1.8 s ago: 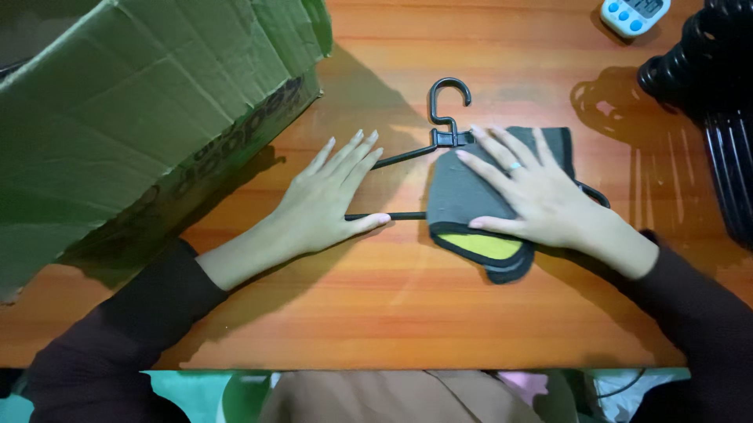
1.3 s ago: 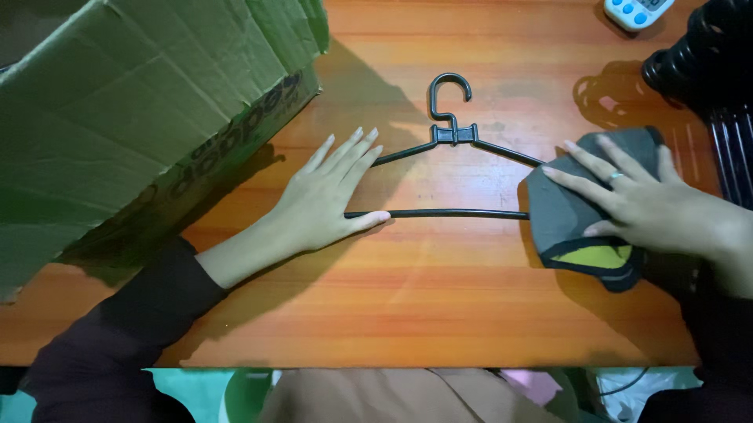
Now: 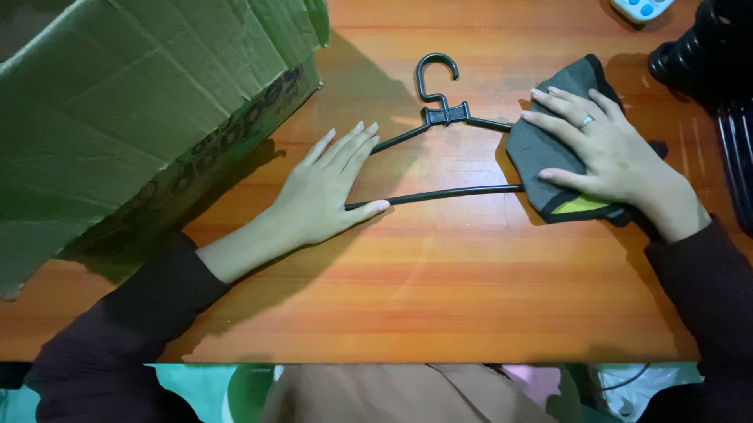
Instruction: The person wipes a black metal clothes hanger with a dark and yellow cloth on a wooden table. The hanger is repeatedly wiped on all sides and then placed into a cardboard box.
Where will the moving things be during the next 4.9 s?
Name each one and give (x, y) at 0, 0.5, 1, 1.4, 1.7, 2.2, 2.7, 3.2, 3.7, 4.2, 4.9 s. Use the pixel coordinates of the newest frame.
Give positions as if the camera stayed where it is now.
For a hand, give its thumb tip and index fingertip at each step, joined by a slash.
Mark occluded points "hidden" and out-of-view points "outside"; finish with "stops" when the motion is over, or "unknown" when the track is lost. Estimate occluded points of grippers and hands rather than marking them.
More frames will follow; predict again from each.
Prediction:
gray and yellow cloth: (571, 146) (556, 162) (574, 139) (534, 163) (559, 143) (533, 164) (543, 153) (543, 158) (550, 151) (549, 153) (568, 152)
right hand: (540, 175)/(530, 113) (503, 201)/(502, 135) (541, 141)/(539, 103) (502, 192)/(496, 139) (520, 149)/(534, 88) (507, 182)/(492, 148) (513, 163)/(506, 127) (509, 165)/(504, 128) (514, 151)/(512, 116) (513, 152)/(511, 117) (537, 157)/(540, 114)

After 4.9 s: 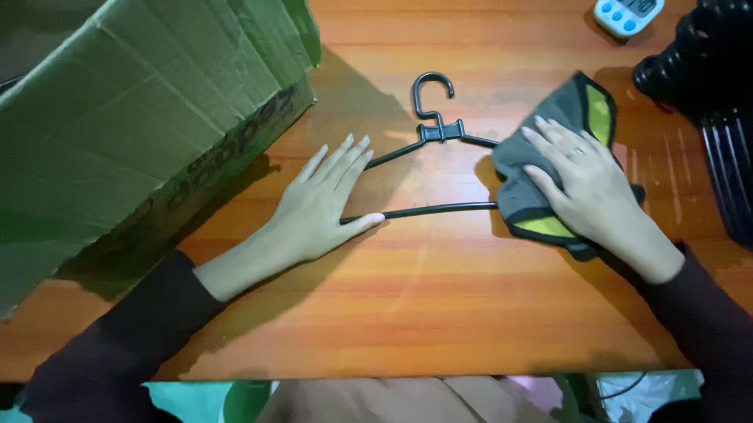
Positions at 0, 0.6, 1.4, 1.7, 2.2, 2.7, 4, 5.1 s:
gray and yellow cloth: (560, 168) (468, 162) (565, 174) (505, 137) (500, 119) (460, 140) (454, 154) (470, 129)
black clothes hanger: (445, 168) (447, 170) (448, 175) (454, 187) (453, 200) stops
left hand: (381, 221)/(365, 148) (383, 222)/(365, 147) (380, 233)/(376, 155) (382, 240)/(384, 161) stops
right hand: (530, 173)/(532, 132) (431, 188)/(441, 123) (534, 183)/(537, 134) (479, 148)/(462, 112) (505, 111)/(487, 79) (449, 175)/(431, 129) (449, 179)/(430, 142) (463, 146)/(458, 101)

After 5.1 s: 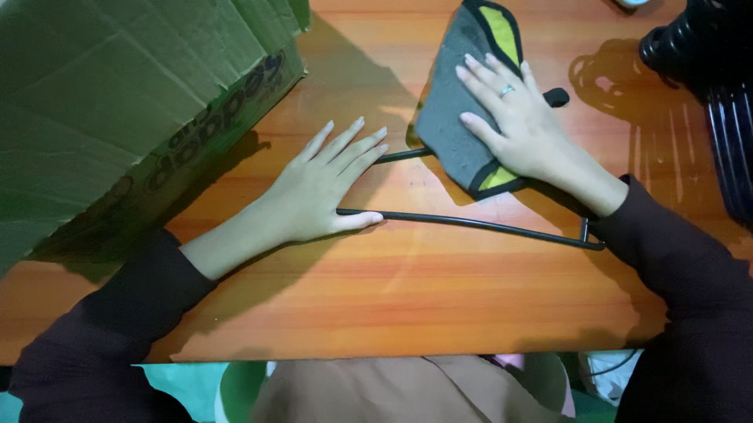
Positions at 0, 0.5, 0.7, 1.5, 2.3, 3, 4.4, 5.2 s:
gray and yellow cloth: (473, 103) (464, 131) (454, 161) (474, 138) (562, 155) (419, 126) (349, 175) (380, 126)
black clothes hanger: (453, 182) (452, 183) (451, 185) (445, 168) (448, 146) (454, 141) (458, 140) (455, 152)
left hand: (380, 223)/(381, 143) (380, 223)/(379, 140) (378, 224)/(379, 141) (380, 216)/(376, 136) (380, 204)/(357, 121) (383, 206)/(367, 111) (376, 228)/(390, 159) (430, 148)/(438, 88)
right hand: (465, 121)/(461, 72) (455, 162)/(446, 123) (444, 197)/(429, 152) (451, 179)/(460, 116) (532, 199)/(562, 128) (388, 192)/(402, 109) (524, 190)/(554, 105) (539, 196)/(514, 176)

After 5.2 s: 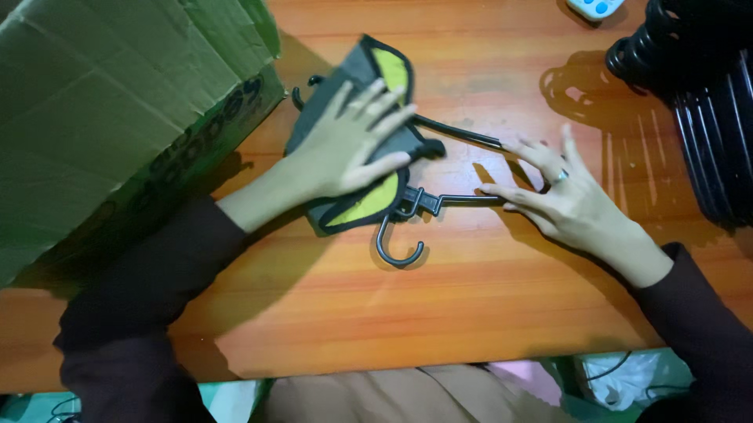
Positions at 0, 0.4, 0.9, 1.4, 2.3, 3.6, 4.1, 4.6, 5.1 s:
gray and yellow cloth: (356, 141) (369, 151) (328, 132) (333, 145) (332, 148) (351, 172) stops
black clothes hanger: (429, 165) (443, 162) (462, 167) outside hidden hidden hidden hidden hidden
cardboard box: (115, 120) (115, 120) (115, 120) (115, 120) (115, 120) (27, 56) (10, 69) (18, 70) (77, 82)
left hand: (405, 161)/(410, 104) (407, 184)/(426, 133) (368, 138)/(368, 82) (377, 146)/(378, 98) (381, 152)/(381, 99) unknown
right hand: (510, 204)/(485, 186) (512, 206)/(523, 125) (550, 213)/(573, 133) outside (699, 69)/outside (153, 176)/(121, 156) (147, 154)/(98, 149) (130, 112)/(58, 105) (182, 48)/outside

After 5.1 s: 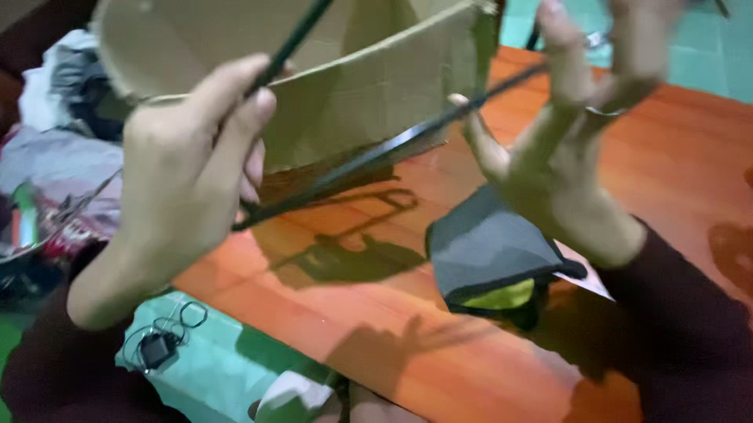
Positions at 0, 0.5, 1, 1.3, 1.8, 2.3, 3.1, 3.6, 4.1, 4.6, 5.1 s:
gray and yellow cloth: (494, 254) (494, 254) (494, 254) (494, 254) (495, 214) (471, 189) (498, 210) (481, 211) (535, 226) (454, 207) (543, 226)
black clothes hanger: (371, 76) (573, 219) (574, 212) (567, 218) (631, 175) (560, 230) stops
left hand: (260, 104)/(273, 72) (474, 192)/(484, 184) (497, 181)/(504, 191) (507, 185)/(515, 169) (516, 263)/(533, 219) (501, 232)/(514, 183) (525, 268)/(551, 222) (499, 266)/(532, 227) (550, 284)/(589, 246) (460, 255)/(493, 225) (560, 285)/(598, 247)
right hand: (475, 121)/(548, 34) (637, 305)/(664, 214) (627, 293)/(672, 228) (627, 289)/(664, 229) (664, 257)/(716, 222) (623, 302)/(650, 237) (611, 299)/(639, 228) stops

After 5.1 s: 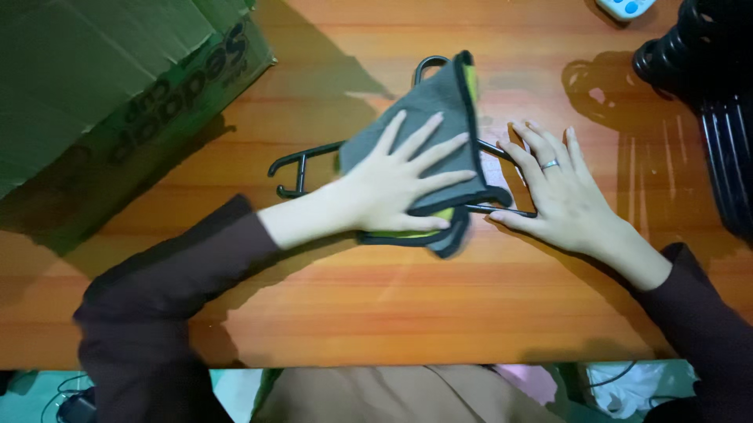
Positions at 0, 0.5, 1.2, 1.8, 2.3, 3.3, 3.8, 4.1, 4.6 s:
gray and yellow cloth: (416, 160) (357, 163) (412, 162) (383, 164) (352, 164) (338, 163) (346, 162) (391, 160) (330, 165)
left hand: (441, 227)/(468, 174) (377, 223)/(401, 175) (435, 226)/(466, 176) (397, 227)/(423, 179) (360, 223)/(391, 180) (349, 223)/(377, 179) (363, 221)/(390, 176) (412, 222)/(437, 173) (341, 226)/(373, 180)

